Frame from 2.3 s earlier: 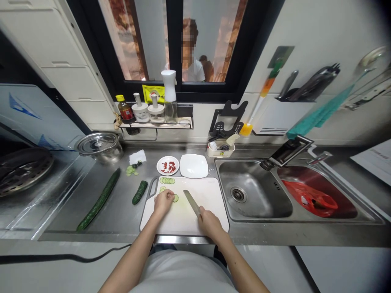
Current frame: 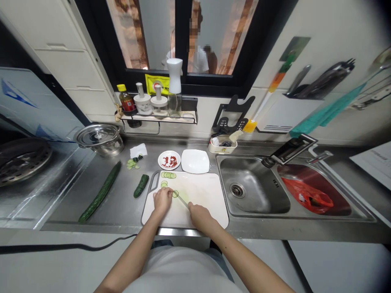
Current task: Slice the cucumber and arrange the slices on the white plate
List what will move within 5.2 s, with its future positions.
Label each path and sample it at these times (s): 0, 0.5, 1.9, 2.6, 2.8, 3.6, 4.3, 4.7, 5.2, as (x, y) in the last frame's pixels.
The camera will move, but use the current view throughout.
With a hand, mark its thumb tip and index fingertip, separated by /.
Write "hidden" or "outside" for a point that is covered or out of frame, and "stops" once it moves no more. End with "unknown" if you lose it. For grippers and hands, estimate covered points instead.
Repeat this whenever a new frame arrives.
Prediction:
kitchen knife: (186, 203) (187, 201) (188, 202) (198, 198) stops
cucumber slice: (175, 194) (175, 193) (175, 193) (177, 194) (176, 194) (164, 188) hidden hidden hidden
cucumber slice: hidden hidden hidden hidden hidden hidden (174, 176) (174, 177) (177, 191)
left hand: (170, 192)/(173, 192) (170, 192)/(173, 192) (170, 192)/(173, 192) (174, 194)/(175, 193) (174, 193)/(174, 194) (160, 188)/(161, 187) (174, 176)/(174, 173) (171, 177)/(173, 176) (176, 188)/(178, 187)
right hand: (194, 213)/(190, 209) (195, 208)/(191, 205) (197, 209)/(192, 206) (206, 208)/(203, 205) (208, 207)/(205, 204) (206, 206)/(203, 204) stops

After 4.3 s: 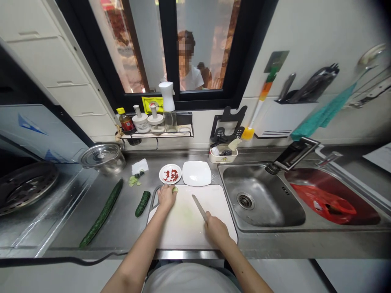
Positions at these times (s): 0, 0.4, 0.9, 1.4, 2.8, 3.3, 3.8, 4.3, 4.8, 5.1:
kitchen knife: (202, 212) (201, 211) (201, 211) (200, 212) (189, 217) (188, 216) (188, 215) (188, 213) stops
cucumber slice: (175, 190) (175, 192) (178, 206) stops
left hand: (175, 190)/(175, 188) (172, 191)/(174, 190) (178, 203)/(180, 203) (174, 202)/(176, 199) stops
right hand: (210, 222)/(207, 217) (209, 222)/(206, 217) (209, 222)/(205, 217) (209, 222)/(206, 218) (198, 228)/(193, 222) (197, 227)/(193, 221) (197, 226)/(192, 221) (196, 220)/(193, 219) stops

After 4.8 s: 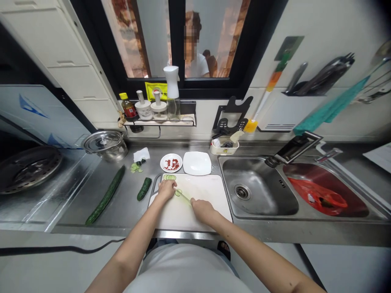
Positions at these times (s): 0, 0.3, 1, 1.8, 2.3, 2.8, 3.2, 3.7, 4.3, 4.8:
kitchen knife: (188, 199) (187, 198) (200, 197) (206, 194) (206, 194) (205, 193) (205, 194) (205, 194) (205, 194) (202, 197)
cucumber slice: (178, 192) (178, 192) (180, 192) (182, 198) (166, 196) hidden hidden hidden hidden hidden
cucumber slice: hidden hidden hidden hidden hidden hidden hidden (173, 178) (179, 195) (179, 197)
left hand: (174, 189)/(176, 186) (175, 189)/(176, 186) (176, 189)/(177, 190) (179, 198)/(181, 197) (163, 194)/(164, 194) (168, 186)/(168, 183) (173, 177)/(175, 175) (174, 178)/(175, 178) (178, 190)/(179, 192) (178, 192)/(180, 192)
right hand: (196, 206)/(193, 205) (196, 206)/(193, 205) (207, 206)/(205, 204) (213, 203)/(211, 201) (213, 203)/(210, 200) (212, 204)/(209, 200) (211, 205)/(209, 200) (211, 204)/(209, 200) (211, 204)/(209, 200) (210, 206)/(207, 203)

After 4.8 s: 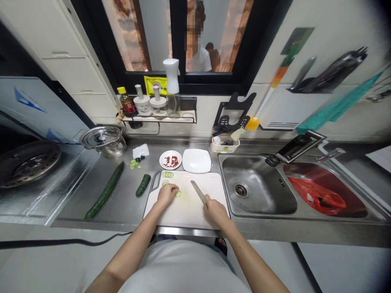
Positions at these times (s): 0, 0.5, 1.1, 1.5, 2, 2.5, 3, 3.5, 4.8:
kitchen knife: (200, 195) (190, 205) (190, 203) (188, 201) (188, 201) (190, 202) (189, 202) (188, 197) (201, 201)
left hand: (176, 189)/(179, 189) (173, 190)/(174, 188) (172, 190)/(174, 188) (173, 190)/(173, 188) (173, 190)/(174, 188) (173, 190)/(174, 188) (173, 190)/(174, 188) (173, 190)/(174, 188) (177, 198)/(178, 198)
right hand: (208, 204)/(205, 201) (201, 213)/(197, 211) (200, 211)/(196, 208) (197, 207)/(193, 204) (197, 207)/(193, 204) (201, 211)/(196, 207) (198, 209)/(194, 205) (196, 202)/(193, 201) (208, 210)/(207, 209)

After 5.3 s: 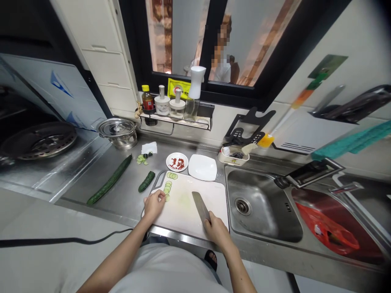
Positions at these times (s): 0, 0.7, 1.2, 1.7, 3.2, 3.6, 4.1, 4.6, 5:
kitchen knife: (202, 209) (201, 208) (203, 209) (202, 209) (195, 210) (193, 209) (192, 210) (189, 206) (189, 207)
cucumber slice: hidden hidden (175, 177) (175, 177) (181, 194) stops
left hand: (164, 196)/(165, 197) (169, 182)/(170, 178) (175, 177)/(175, 174) (174, 177)/(175, 174) (178, 191)/(177, 189) stops
right hand: (208, 219)/(206, 218) (207, 219)/(206, 215) (208, 219)/(207, 216) (208, 219)/(207, 216) (205, 221)/(201, 218) (203, 220)/(199, 219) (202, 222)/(196, 217) (199, 217)/(194, 213) (199, 217)/(194, 212)

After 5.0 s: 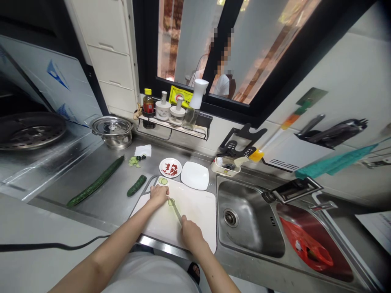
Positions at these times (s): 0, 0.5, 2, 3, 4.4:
kitchen knife: (178, 215) (178, 214) (180, 211) (193, 214) (192, 213)
cucumber slice: (171, 202) (171, 201) (171, 202) (177, 208) (154, 205)
left hand: (168, 197)/(168, 195) (169, 197)/(168, 195) (168, 197)/(168, 195) (174, 206)/(176, 208) (153, 201)/(155, 198)
right hand: (187, 227)/(182, 221) (188, 227)/(183, 221) (193, 223)/(187, 218) (199, 226)/(197, 223) (198, 225)/(196, 220)

